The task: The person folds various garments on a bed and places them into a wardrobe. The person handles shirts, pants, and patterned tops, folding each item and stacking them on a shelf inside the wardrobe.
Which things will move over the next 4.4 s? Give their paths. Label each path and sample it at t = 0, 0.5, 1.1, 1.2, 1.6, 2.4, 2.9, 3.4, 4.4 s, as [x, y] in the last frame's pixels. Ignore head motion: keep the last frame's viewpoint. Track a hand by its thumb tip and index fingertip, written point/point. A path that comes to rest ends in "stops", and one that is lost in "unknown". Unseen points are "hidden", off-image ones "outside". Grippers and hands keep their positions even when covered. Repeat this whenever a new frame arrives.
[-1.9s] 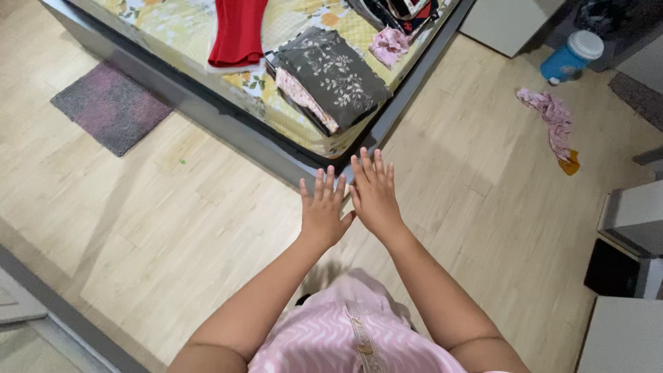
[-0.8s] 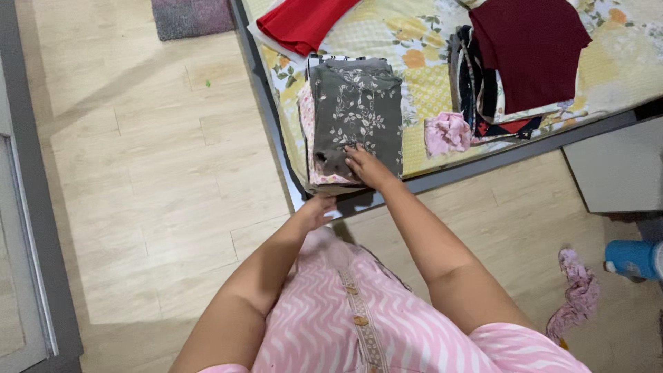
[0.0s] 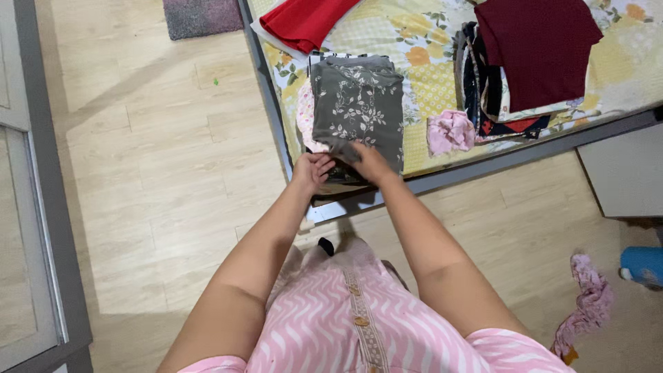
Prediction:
folded clothes bundle topped by gray leaf-print garment: [355, 116] [358, 108] [359, 110] [359, 110] [358, 112] [212, 132] outside outside hidden
left hand: [317, 160]/[324, 155] [327, 162]/[328, 168] [340, 137]/[343, 140] [338, 136]/[340, 142] [333, 167]/[340, 156] [156, 152]/[166, 132] outside outside unknown
right hand: [350, 163]/[346, 141] [349, 155]/[348, 142] [348, 164]/[361, 128] [353, 162]/[361, 127] [357, 157]/[354, 126] [184, 233]/[131, 208] outside outside unknown

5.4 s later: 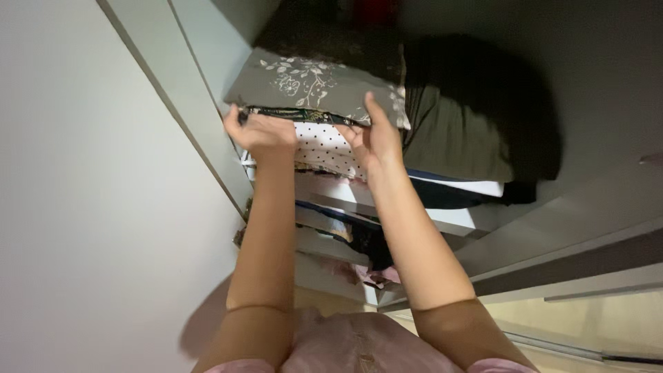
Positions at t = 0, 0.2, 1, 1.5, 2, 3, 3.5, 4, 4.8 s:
folded clothes bundle topped by gray leaf-print garment: [323, 75] [321, 78] [311, 93] [306, 92] [298, 69] [319, 64] [317, 75] [320, 83] [341, 112]
left hand: [238, 97]/[255, 74] [251, 76]/[259, 77] [282, 142]/[286, 133] [259, 114]/[247, 103] [326, 95]/[320, 85] [262, 43]/[280, 29] [242, 79]/[259, 74] [237, 104]/[252, 93] [369, 263]/[382, 242]
right hand: [369, 92]/[358, 93] [363, 102]/[358, 101] [343, 142]/[335, 102] [347, 136]/[317, 97] [334, 76]/[325, 56] [354, 108]/[338, 76] [380, 115]/[359, 79] [375, 131]/[361, 95] [381, 269]/[391, 241]

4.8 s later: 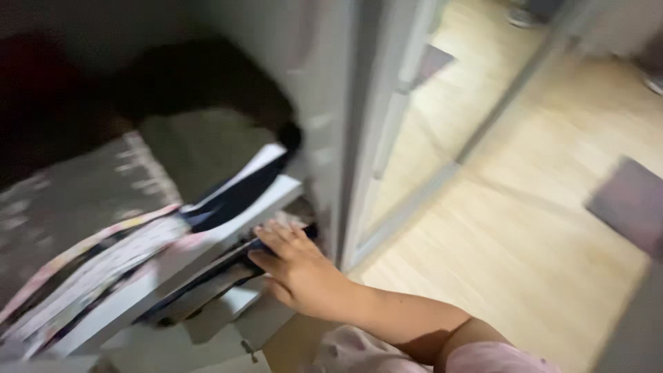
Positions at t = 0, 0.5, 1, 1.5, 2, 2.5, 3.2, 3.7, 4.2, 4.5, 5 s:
folded navy garment: hidden outside outside outside outside outside outside outside outside outside [300, 248]
left hand: [266, 279]/[259, 253] [463, 301]/[478, 272] outside outside outside outside outside outside outside outside [211, 234]/[230, 187]
right hand: [270, 285]/[255, 257] [420, 315]/[420, 280] outside outside outside outside outside outside outside outside [411, 293]/[385, 243]

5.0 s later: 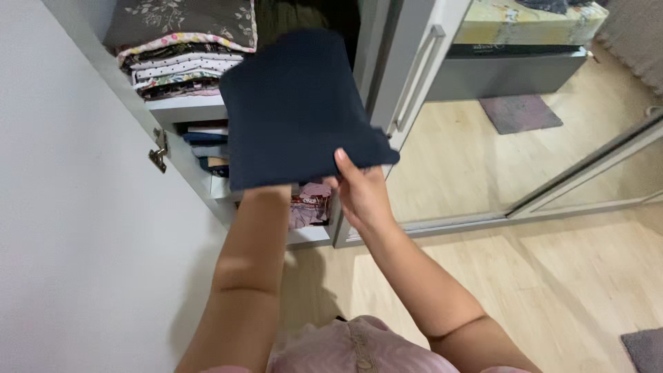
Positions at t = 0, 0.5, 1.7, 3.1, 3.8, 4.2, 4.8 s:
folded navy garment: [300, 112] [287, 42] [313, 44] hidden hidden hidden hidden
left hand: [262, 80]/[284, 63] [255, 20]/[273, 9] [328, 3]/outside outside outside outside outside
right hand: [340, 153]/[347, 132] [318, 52]/[323, 42] [315, 63]/[335, 39] outside outside outside outside

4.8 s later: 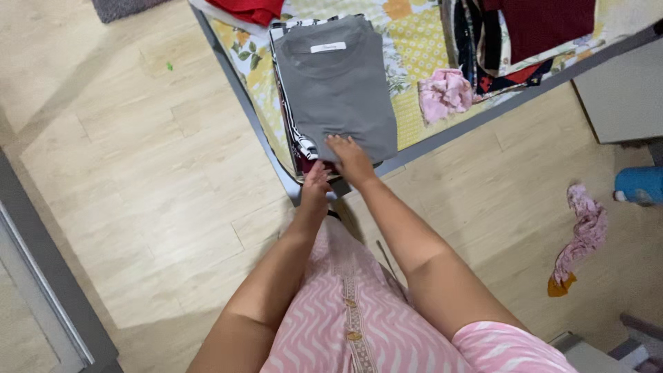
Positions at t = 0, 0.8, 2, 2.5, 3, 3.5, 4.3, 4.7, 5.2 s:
folded clothes bundle topped by plain gray T-shirt: [337, 91] [335, 87] [263, 146] outside outside hidden hidden hidden hidden
left hand: [326, 179]/[320, 173] [317, 155]/[319, 156] [196, 111]/[218, 85] outside outside unknown
right hand: [337, 161]/[326, 140] [335, 150]/[329, 126] [266, 297]/[244, 283] outside outside unknown

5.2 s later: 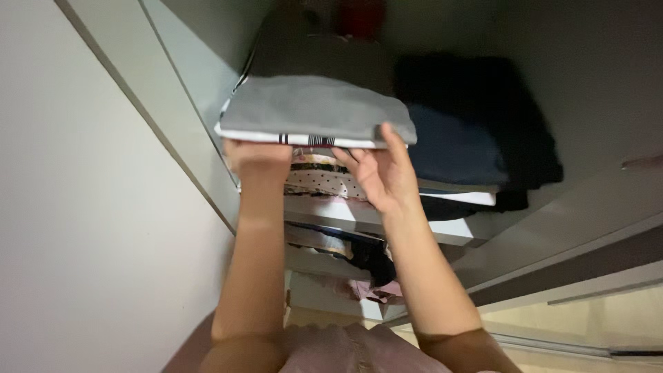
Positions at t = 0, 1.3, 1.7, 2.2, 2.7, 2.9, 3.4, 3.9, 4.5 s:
folded clothes bundle topped by plain gray T-shirt: [314, 91] [300, 123] [314, 125] [332, 121] [325, 110] [330, 116] [417, 123] hidden hidden
left hand: [226, 124]/[253, 94] [329, 198]/[343, 187] [305, 180]/[304, 156] [320, 60]/[314, 39] [302, 58]/[288, 53] [306, 94]/[284, 101] [432, 255]/[418, 213] outside unknown
right hand: [382, 124]/[360, 122] [375, 174]/[344, 136] [370, 172]/[349, 126] [360, 164]/[347, 124] [378, 207]/[362, 168] [371, 249]/[366, 211] outside/[505, 368] outside unknown

